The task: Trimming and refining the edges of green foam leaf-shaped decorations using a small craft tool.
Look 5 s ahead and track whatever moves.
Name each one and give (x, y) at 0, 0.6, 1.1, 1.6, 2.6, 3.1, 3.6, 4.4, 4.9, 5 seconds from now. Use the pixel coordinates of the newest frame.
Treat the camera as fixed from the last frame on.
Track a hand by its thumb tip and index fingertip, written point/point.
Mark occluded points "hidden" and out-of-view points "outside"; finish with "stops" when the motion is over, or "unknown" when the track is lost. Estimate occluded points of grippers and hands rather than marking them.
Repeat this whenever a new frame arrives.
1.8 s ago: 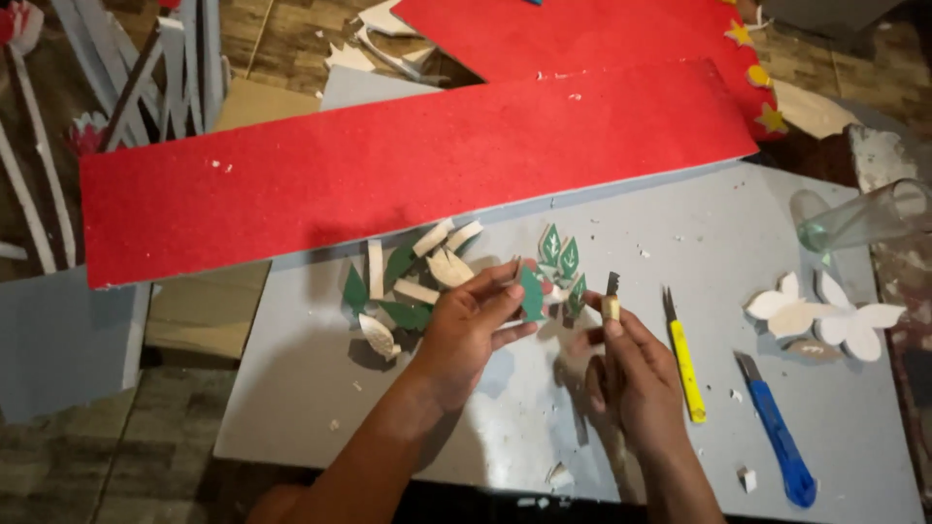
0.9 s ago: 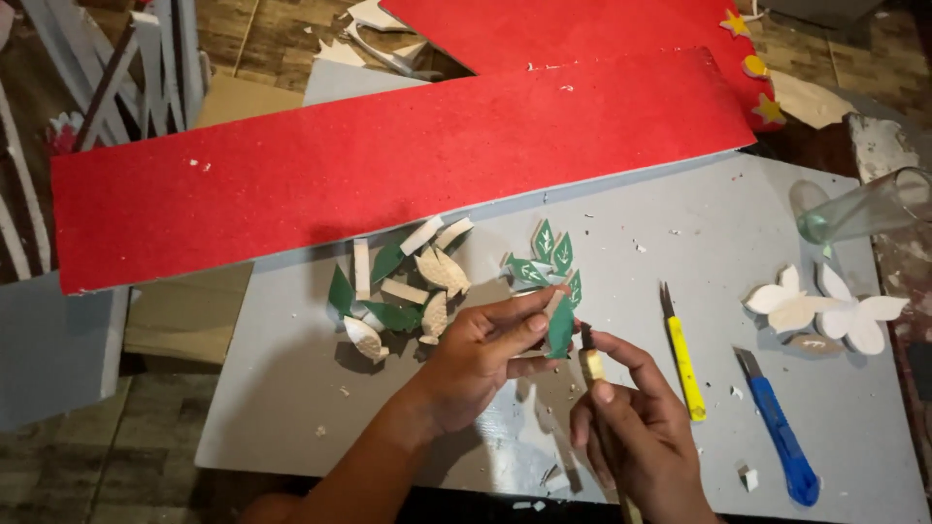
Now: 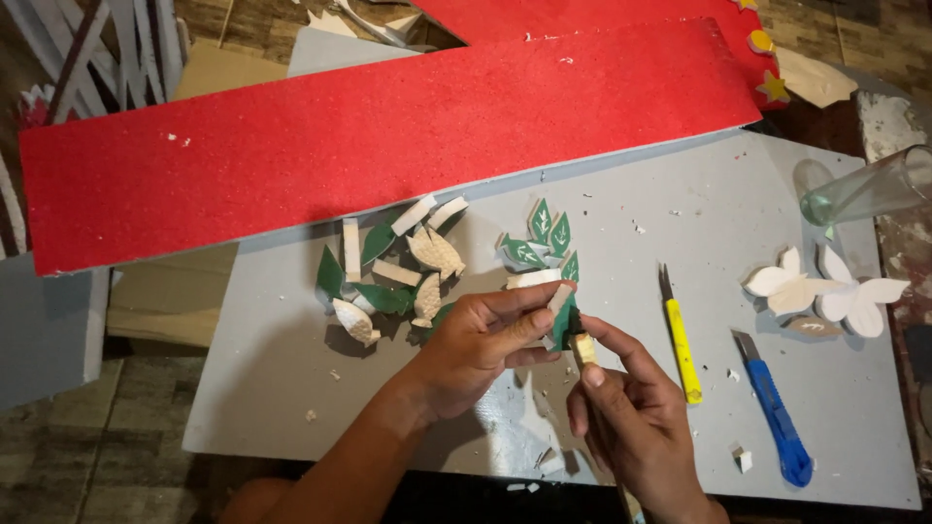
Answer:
right hand: (592, 371)/(576, 318) (591, 368)/(575, 321) (577, 374)/(561, 329) (577, 376)/(556, 333) (600, 375)/(576, 328) (601, 374)/(577, 330) (592, 375)/(570, 333) (615, 375)/(589, 330) (605, 374)/(578, 331) (604, 373)/(577, 330)

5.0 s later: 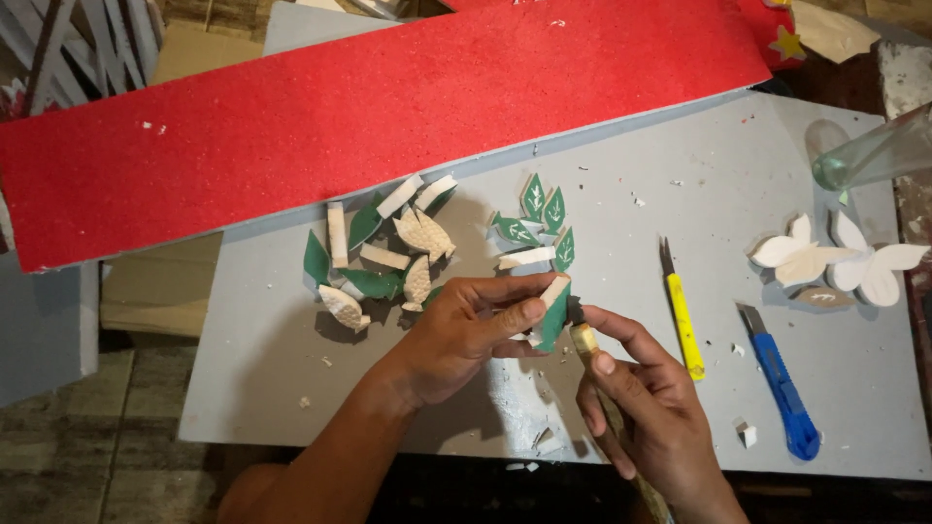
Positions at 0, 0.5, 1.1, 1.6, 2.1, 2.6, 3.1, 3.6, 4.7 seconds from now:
right hand: (604, 355)/(576, 310) (604, 355)/(577, 313) (592, 360)/(567, 318) (582, 368)/(555, 325) (596, 367)/(568, 322) (605, 360)/(577, 316) (603, 361)/(577, 316) (590, 369)/(564, 326) (599, 370)/(577, 322)

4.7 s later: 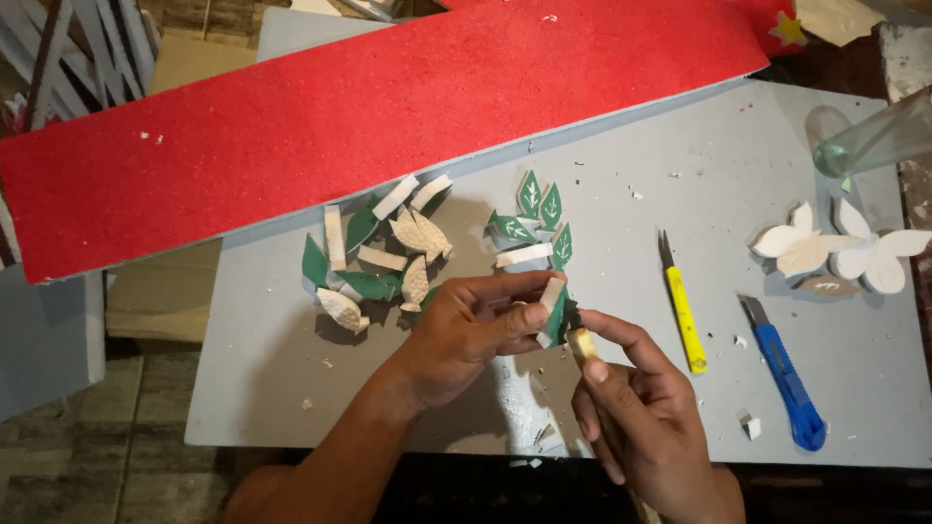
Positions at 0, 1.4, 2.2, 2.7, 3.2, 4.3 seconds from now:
left hand: (536, 319)/(559, 283) (538, 317)/(560, 286) (535, 319)/(553, 287) (531, 307)/(549, 267) stops
right hand: (597, 363)/(575, 315) (602, 358)/(571, 319) (585, 371)/(552, 339) (574, 377)/(576, 315) (560, 377)/(568, 314) (569, 382)/(579, 318)

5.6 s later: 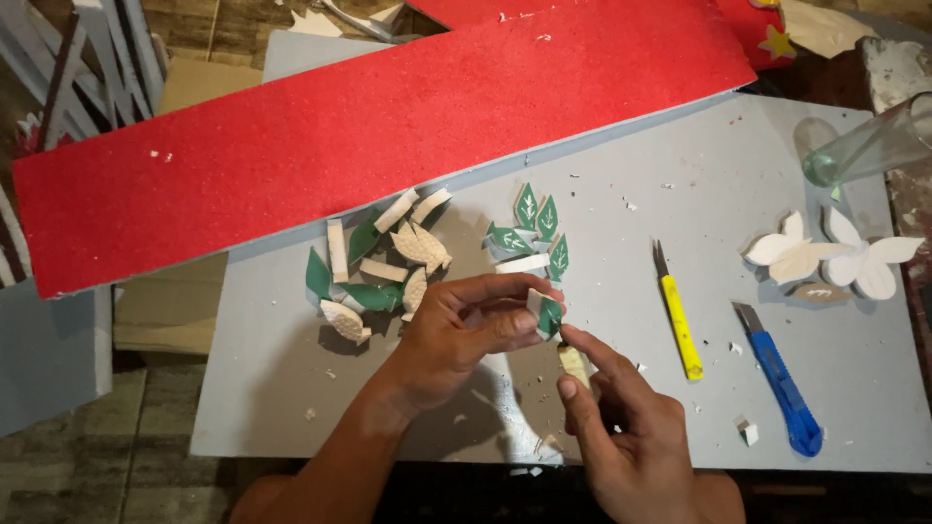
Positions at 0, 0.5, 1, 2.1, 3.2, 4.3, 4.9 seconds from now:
green foam leaf: (545, 313) (536, 301) (543, 301) (541, 294) (550, 297) stops
wooden-handled craft knife: (582, 393) (592, 399) (583, 423) (606, 382) (585, 370) (589, 372) (595, 373)
left hand: (526, 327)/(543, 287) (517, 313)/(534, 271) (522, 312)/(539, 272) (522, 301)/(542, 268) (533, 310)/(548, 281) (530, 310)/(550, 281) (529, 315)/(548, 290)
right hand: (567, 390)/(569, 328) (575, 397)/(586, 322) (555, 427)/(541, 363) (607, 370)/(592, 307) (583, 358)/(584, 302) (583, 367)/(582, 307) (596, 362)/(587, 308)

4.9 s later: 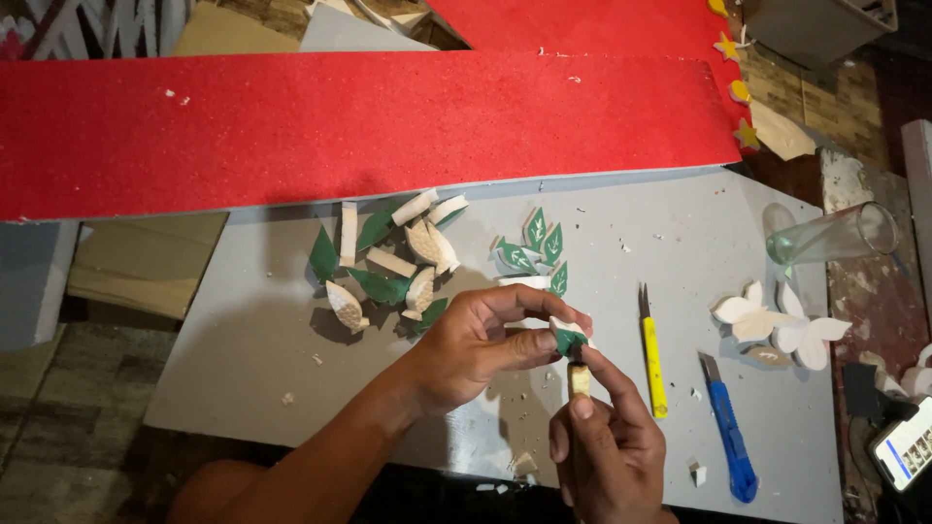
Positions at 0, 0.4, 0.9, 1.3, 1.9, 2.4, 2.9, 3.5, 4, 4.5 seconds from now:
right hand: (586, 400)/(581, 348) (583, 400)/(578, 348) (590, 410)/(582, 355) (600, 399)/(578, 353) (602, 400)/(577, 354) (602, 399)/(576, 353) (604, 395)/(576, 353) (598, 401)/(572, 360) (608, 399)/(578, 355) (598, 400)/(572, 358)

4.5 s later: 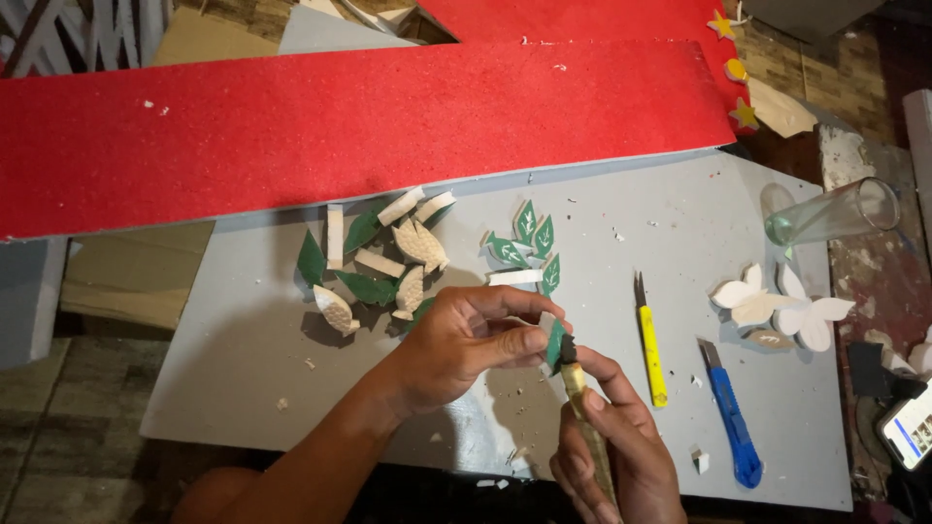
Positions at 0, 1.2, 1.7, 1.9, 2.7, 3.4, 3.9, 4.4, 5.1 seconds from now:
green foam leaf: (553, 345) (554, 345) (550, 345) (549, 345) (542, 347) (548, 353) (547, 356) (543, 359) (543, 364)
wooden-handled craft knife: (587, 416) (594, 426) (589, 428) (592, 428) (565, 444) (568, 421) (569, 424) stops
right hand: (596, 395)/(568, 353) (602, 407)/(570, 362) (597, 406)/(563, 366) (598, 408)/(581, 356) (573, 446)/(563, 371) (561, 427)/(559, 369) (562, 430)/(561, 369) stops

